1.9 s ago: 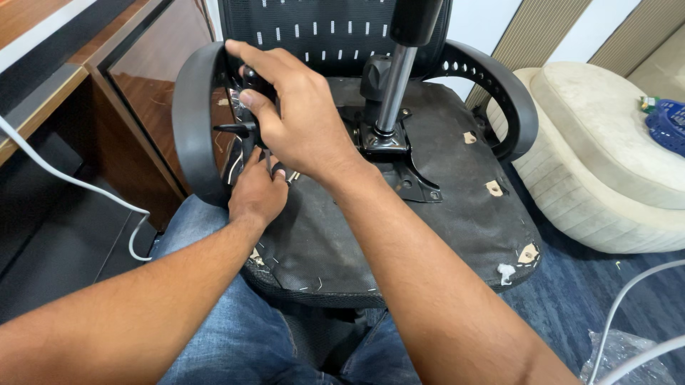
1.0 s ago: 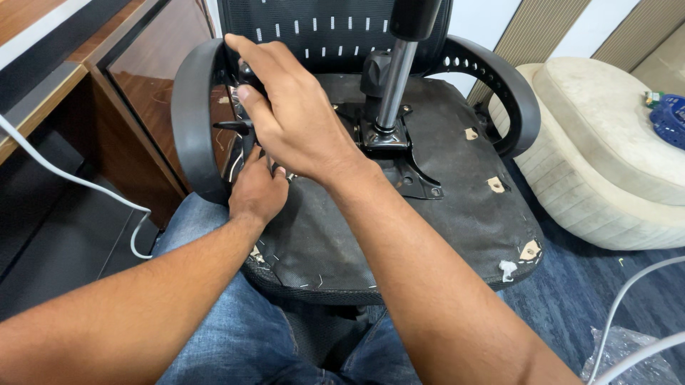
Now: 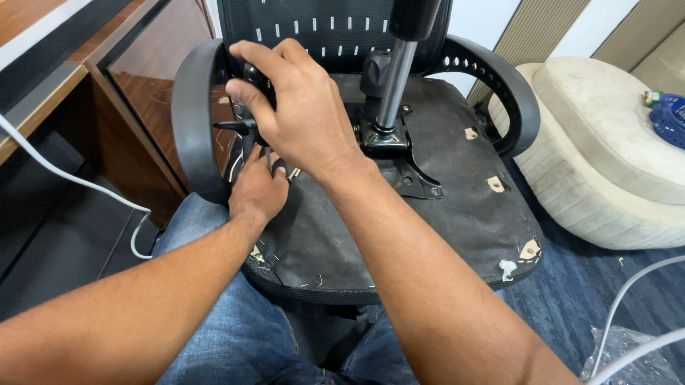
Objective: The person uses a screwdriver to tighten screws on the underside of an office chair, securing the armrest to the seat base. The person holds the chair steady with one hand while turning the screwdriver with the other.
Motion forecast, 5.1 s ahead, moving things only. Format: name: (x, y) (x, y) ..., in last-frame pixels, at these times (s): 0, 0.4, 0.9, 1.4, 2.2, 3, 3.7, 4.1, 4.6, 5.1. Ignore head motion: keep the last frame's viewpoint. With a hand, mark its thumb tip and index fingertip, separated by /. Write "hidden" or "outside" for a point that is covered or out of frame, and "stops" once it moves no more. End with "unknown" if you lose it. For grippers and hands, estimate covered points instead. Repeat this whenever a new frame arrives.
left hand: (282, 168)/(283, 149) (281, 164)/(277, 149) (279, 171)/(274, 146) (276, 175)/(276, 150) (277, 173)/(268, 147) (278, 173)/(268, 148) (277, 169)/(268, 145) (278, 170)/(267, 146) (279, 170)/(269, 146) (279, 172)/(272, 150)
right hand: (233, 89)/(238, 49) (238, 92)/(238, 57) (243, 97)/(234, 47) (241, 98)/(229, 41) (252, 72)/(254, 27) (246, 83)/(250, 34) (235, 87)/(238, 47) (236, 87)/(230, 45) (230, 86)/(220, 42) (235, 86)/(223, 37)

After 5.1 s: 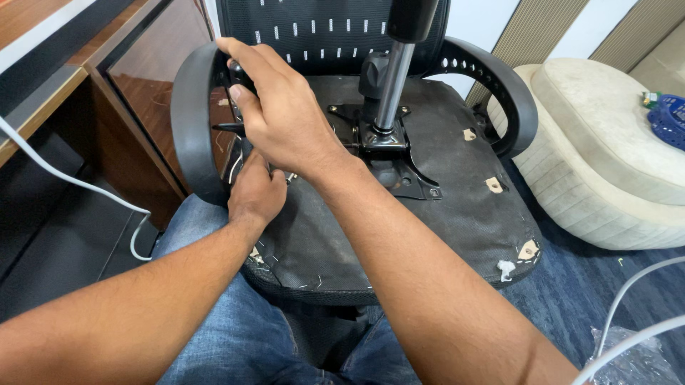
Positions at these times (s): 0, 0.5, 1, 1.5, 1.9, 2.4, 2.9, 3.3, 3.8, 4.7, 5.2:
right hand: (234, 88)/(221, 40) (232, 82)/(221, 37) (234, 76)/(223, 37) (234, 83)/(229, 50) (226, 96)/(222, 54) (227, 96)/(214, 44) (227, 97)/(211, 39) (231, 87)/(222, 43) (234, 87)/(225, 53) (227, 93)/(227, 61) (224, 98)/(215, 50)

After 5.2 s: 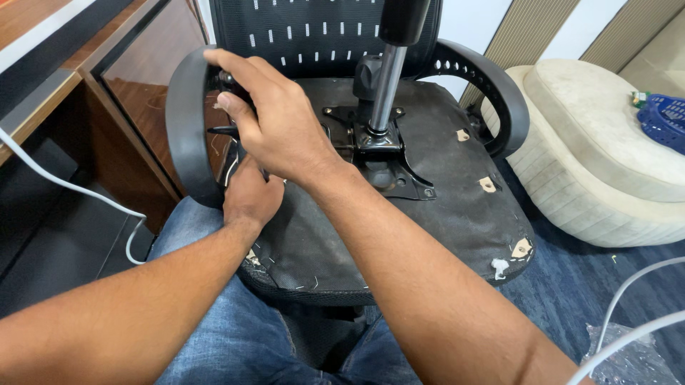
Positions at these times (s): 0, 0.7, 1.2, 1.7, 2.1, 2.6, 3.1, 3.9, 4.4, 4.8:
right hand: (220, 100)/(210, 53) (220, 96)/(215, 58) (219, 97)/(212, 57) (232, 99)/(214, 48) (222, 95)/(210, 52) (217, 100)/(215, 65) (217, 103)/(212, 63) (216, 95)/(212, 60) (212, 102)/(214, 69) (222, 104)/(214, 61)

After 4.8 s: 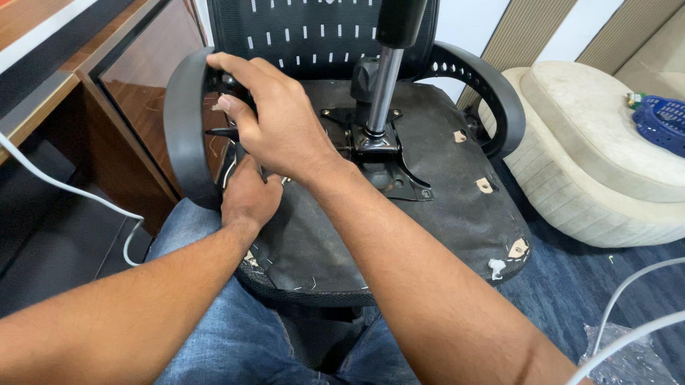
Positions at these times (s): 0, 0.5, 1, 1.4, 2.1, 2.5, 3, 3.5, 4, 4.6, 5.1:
right hand: (220, 103)/(212, 60) (219, 91)/(204, 56) (227, 86)/(218, 44) (220, 97)/(225, 58) (218, 93)/(211, 55) (217, 101)/(219, 66) (214, 109)/(212, 68) (221, 103)/(217, 57) (227, 97)/(213, 56) (230, 94)/(219, 58) (230, 99)/(220, 54)

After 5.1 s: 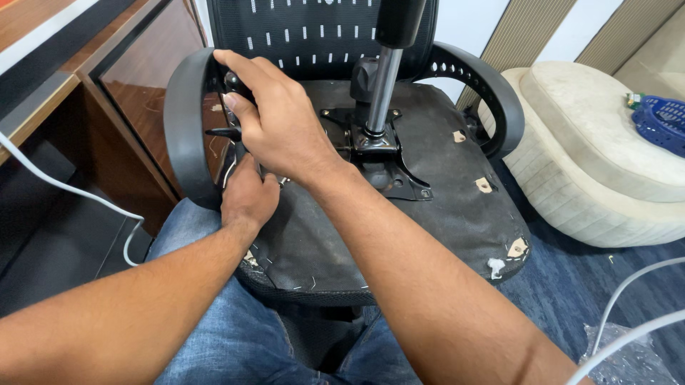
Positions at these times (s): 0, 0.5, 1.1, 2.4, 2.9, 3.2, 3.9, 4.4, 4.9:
right hand: (229, 100)/(220, 55) (231, 94)/(217, 41) (232, 102)/(214, 46) (229, 108)/(217, 63) (234, 106)/(217, 59) (230, 98)/(229, 64) (238, 91)/(229, 49) (223, 108)/(222, 69) (225, 113)/(227, 76)

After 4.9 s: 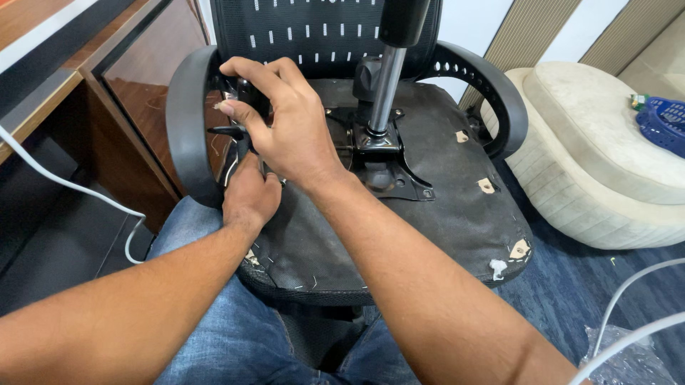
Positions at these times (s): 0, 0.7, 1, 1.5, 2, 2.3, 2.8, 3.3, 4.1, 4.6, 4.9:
right hand: (227, 111)/(229, 75) (223, 102)/(220, 66) (233, 107)/(210, 58) (236, 104)/(217, 57) (234, 95)/(218, 55) (231, 107)/(220, 67) (242, 117)/(224, 68) (243, 107)/(215, 51) (227, 112)/(215, 66) (236, 106)/(217, 56) (234, 92)/(226, 56)

